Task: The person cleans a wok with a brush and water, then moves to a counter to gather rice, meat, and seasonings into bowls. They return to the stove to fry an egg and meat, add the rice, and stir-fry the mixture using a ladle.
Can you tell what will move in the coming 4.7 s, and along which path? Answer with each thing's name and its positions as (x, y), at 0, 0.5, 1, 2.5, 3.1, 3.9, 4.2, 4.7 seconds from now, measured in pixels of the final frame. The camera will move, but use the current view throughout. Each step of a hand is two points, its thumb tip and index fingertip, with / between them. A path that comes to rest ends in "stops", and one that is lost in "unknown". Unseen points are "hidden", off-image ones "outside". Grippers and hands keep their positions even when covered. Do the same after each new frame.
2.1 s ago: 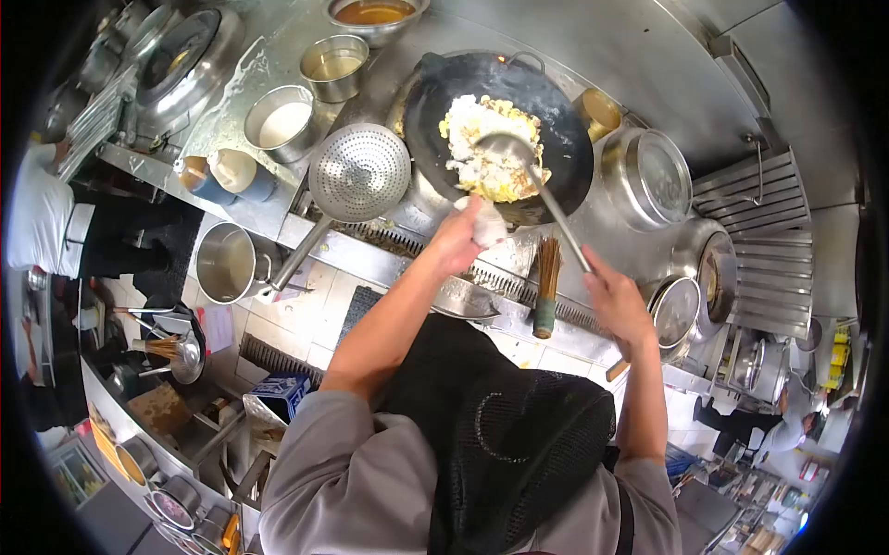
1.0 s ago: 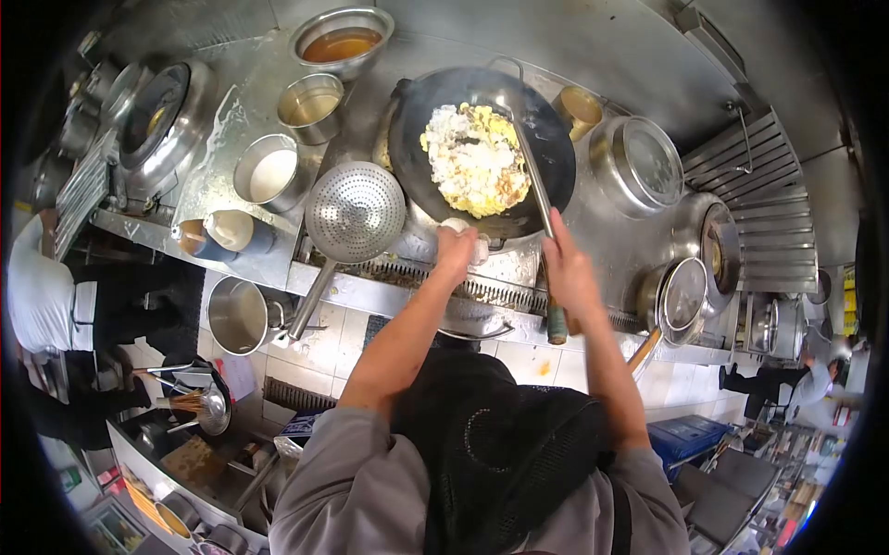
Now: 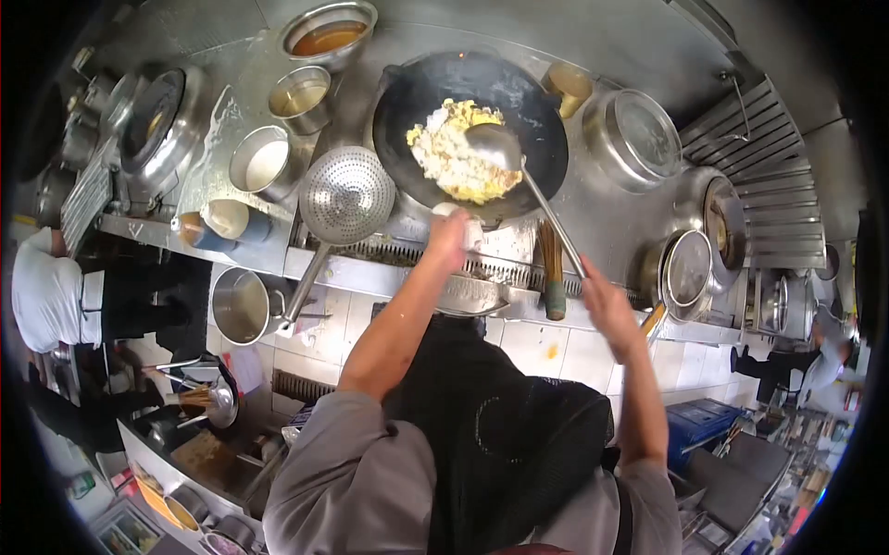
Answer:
black wok: (471, 136) (471, 168) (476, 198) (472, 126) stops
metal ladle with wooden handle: (550, 216) (544, 220) (557, 273) (527, 189) (521, 177) (519, 216) (526, 181) (505, 192)
white cloth: (461, 225) (460, 296) (460, 292) (457, 217) stops
fried rice with egg and meat: (463, 153) (478, 123) (475, 192) (461, 132) stops
left hand: (466, 213)/(468, 209) (465, 285)/(462, 276) (466, 265)/(469, 263) (459, 204)/(457, 200) (460, 202)/(460, 199) (458, 203)/(453, 200) stops
right hand: (592, 287)/(592, 259) (570, 271)/(567, 242) (631, 309)/(615, 279) (539, 239)/(546, 212) (533, 234)/(538, 210) (540, 266)/(545, 241) (533, 242)/(540, 223) (526, 234)/(529, 208)

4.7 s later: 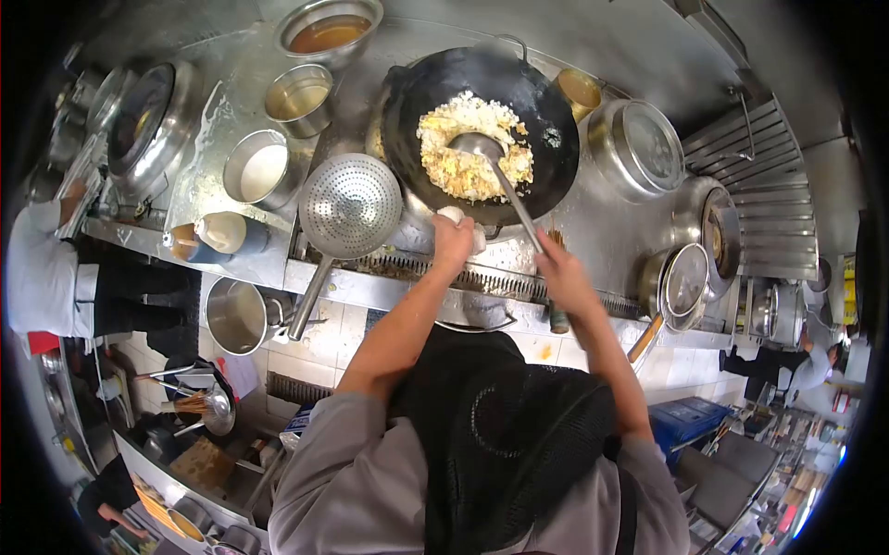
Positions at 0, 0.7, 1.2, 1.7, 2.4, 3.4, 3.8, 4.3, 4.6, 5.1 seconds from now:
black wok: (479, 136) (479, 136) (487, 138) (504, 216) (494, 246) (487, 136) (473, 136) stops
metal ladle with wooden handle: (520, 211) (511, 200) (568, 220) (596, 309) (581, 319) (618, 104) (533, 67) (534, 136) (592, 145) (557, 113)
white cloth: (464, 229) (464, 227) (460, 229) (488, 307) (480, 356) (474, 236) (471, 237) stops
fried rice with egg and meat: (474, 147) (473, 149) (490, 161) (516, 215) (497, 226) (509, 125) (486, 118) (488, 118) (487, 105) (474, 113)
left hand: (464, 216)/(454, 213) (467, 213)/(445, 213) (469, 210)/(464, 211) (492, 280)/(494, 273) (485, 315)/(486, 306) (483, 220)/(481, 212) (476, 223)/(463, 215) (477, 222)/(460, 219) stops
right hand: (539, 255)/(542, 228) (535, 235)/(537, 209) (586, 267)/(587, 239) (640, 332)/(624, 307) (635, 338)/(617, 314) (681, 42)/(661, 71) (502, 10)/(519, 44) (539, 123)/(549, 149) (627, 105)/(621, 126) (609, 73)/(600, 95)

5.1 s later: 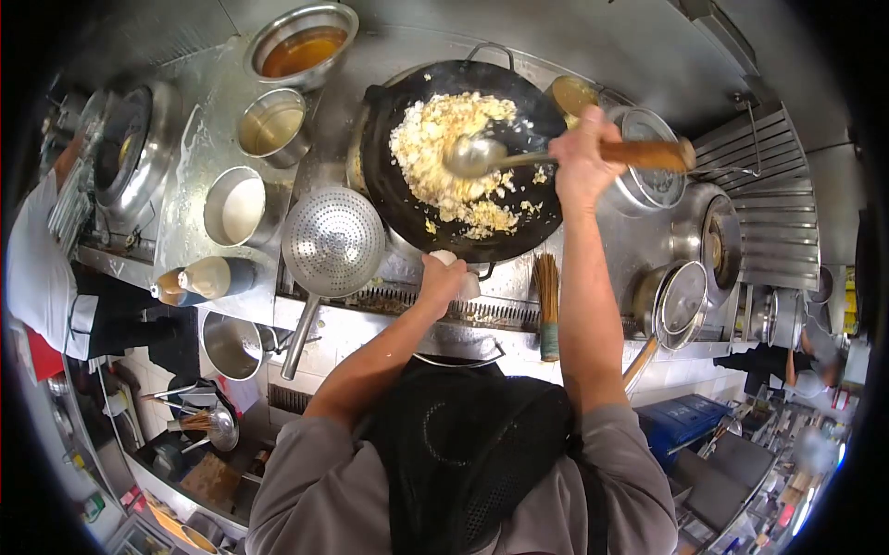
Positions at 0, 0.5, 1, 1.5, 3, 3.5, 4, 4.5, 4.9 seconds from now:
black wok: (465, 161) (467, 162) (467, 163) (467, 162) (483, 280) (492, 231) (473, 172) (470, 166) (464, 164)
metal ladle with wooden handle: (547, 157) (498, 133) (512, 222) (564, 178) (628, 382) (670, 326) (536, 202) (543, 201) (534, 151)
white cloth: (457, 273) (457, 271) (457, 270) (455, 274) (472, 387) (468, 320) (462, 277) stops
fried rice with egg and meat: (451, 160) (446, 190) (460, 183) (475, 162) (511, 303) (525, 290) (487, 201) (468, 166) (451, 158)
left hand: (461, 260)/(444, 253) (460, 258)/(450, 250) (462, 257)/(449, 253) (459, 260)/(443, 252) (478, 349)/(483, 341) (475, 308)/(473, 299) (468, 265)/(460, 251) (465, 263)/(459, 250) (460, 264)/(454, 250)
right hand: (610, 108)/(598, 134) (461, 50)/(473, 76) (505, 189)/(521, 216) (607, 132)/(596, 157) (660, 319)/(651, 347) (743, 286)/(713, 306) (548, 182)/(547, 207) (573, 179)/(575, 205) (582, 104)/(584, 128)

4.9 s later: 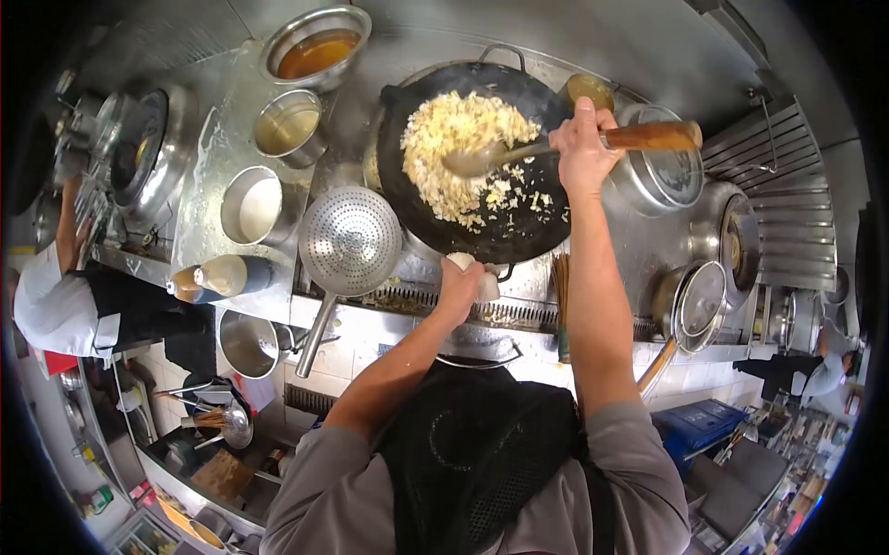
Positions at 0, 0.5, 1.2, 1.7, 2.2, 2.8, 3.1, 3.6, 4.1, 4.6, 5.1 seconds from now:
black wok: (481, 162) (480, 160) (484, 162) (481, 160) (484, 159) (487, 163) (493, 178) (516, 250) (496, 250) (487, 174) (488, 163)
metal ladle with wooden handle: (549, 146) (551, 142) (505, 184) (548, 171) (601, 153) (540, 153) (521, 182) (587, 305) (627, 304) (541, 235) (614, 208)
white cloth: (475, 276) (473, 273) (475, 272) (471, 275) (470, 274) (472, 276) (475, 288) (504, 339) (488, 380) (478, 278) (472, 279)
fried rice with egg and meat: (465, 154) (468, 171) (470, 177) (483, 144) (474, 157) (486, 190) (477, 210) (510, 273) (531, 247) (486, 199) (489, 160)
left hand: (478, 263)/(472, 249) (476, 258)/(463, 251) (479, 255)/(469, 249) (474, 260)/(462, 251) (473, 261)/(471, 253) (481, 256)/(480, 255) (483, 262)/(489, 260) (502, 329)/(509, 330) (493, 350)/(489, 332) (483, 260)/(478, 249) (477, 263)/(477, 252)
right hand: (595, 97)/(598, 122) (558, 66)/(567, 99) (457, 200)/(489, 208) (577, 140)/(578, 167) (640, 101)/(630, 120) (519, 76)/(532, 105) (511, 125)/(523, 156) (578, 282)/(586, 303) (657, 260)/(647, 283) (539, 192)/(551, 218) (651, 165)/(652, 188)

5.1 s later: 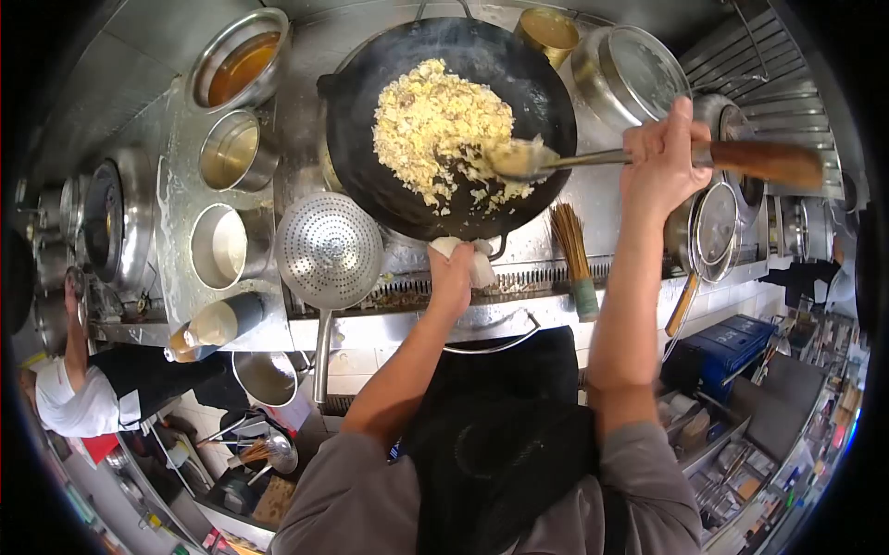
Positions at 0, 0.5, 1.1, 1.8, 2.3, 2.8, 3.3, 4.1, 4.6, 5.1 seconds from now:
black wok: (451, 129) (442, 124) (451, 129) (454, 129) (445, 129) (447, 126) (477, 217) (478, 169) (457, 136) (449, 134)
metal ladle with wooden handle: (611, 157) (510, 84) (468, 71) (575, 191) (537, 123) (556, 110) (559, 273) (700, 218) (559, 179) (540, 119)
white cloth: (465, 261) (462, 258) (461, 256) (469, 260) (461, 257) (457, 249) (493, 342) (472, 285) (470, 257) (467, 259)
fried rice with egg and meat: (444, 132) (432, 122) (448, 178) (463, 138) (437, 136) (450, 157) (477, 268) (519, 233) (473, 177) (452, 146)
left hand: (467, 243)/(464, 230) (465, 241)/(454, 226) (464, 238)/(459, 228) (467, 241)/(463, 233) (467, 241)/(465, 226) (463, 234)/(461, 228) (494, 321)/(494, 310) (474, 268)/(473, 261) (470, 237)/(464, 227) (472, 241)/(467, 227)
right hand: (646, 97)/(652, 124) (547, 19)/(562, 50) (401, 21)/(448, 41) (545, 124)/(566, 155) (562, 56)/(568, 89) (557, 55)/(570, 89) (576, 237)/(584, 259) (763, 162)/(738, 193) (558, 139)/(566, 170) (583, 66)/(586, 98)

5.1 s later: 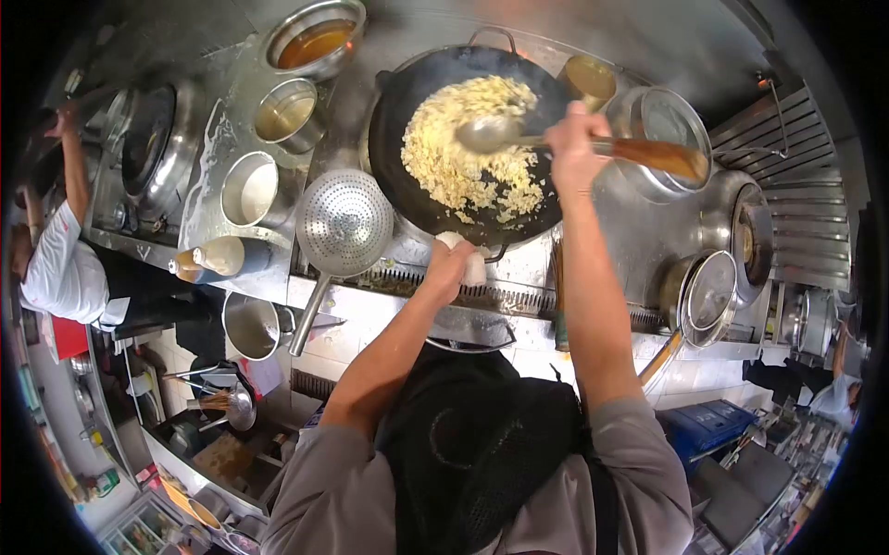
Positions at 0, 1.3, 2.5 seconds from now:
metal ladle with wooden handle: (547, 140) (512, 163) (509, 116)
fried rice with egg and meat: (469, 147) (452, 145) (458, 147)
left hand: (472, 243)/(471, 231) (463, 237)/(452, 229) (460, 235)/(446, 228)
right hand: (591, 102)/(589, 130) (485, 139)/(507, 164) (505, 58)/(515, 86)

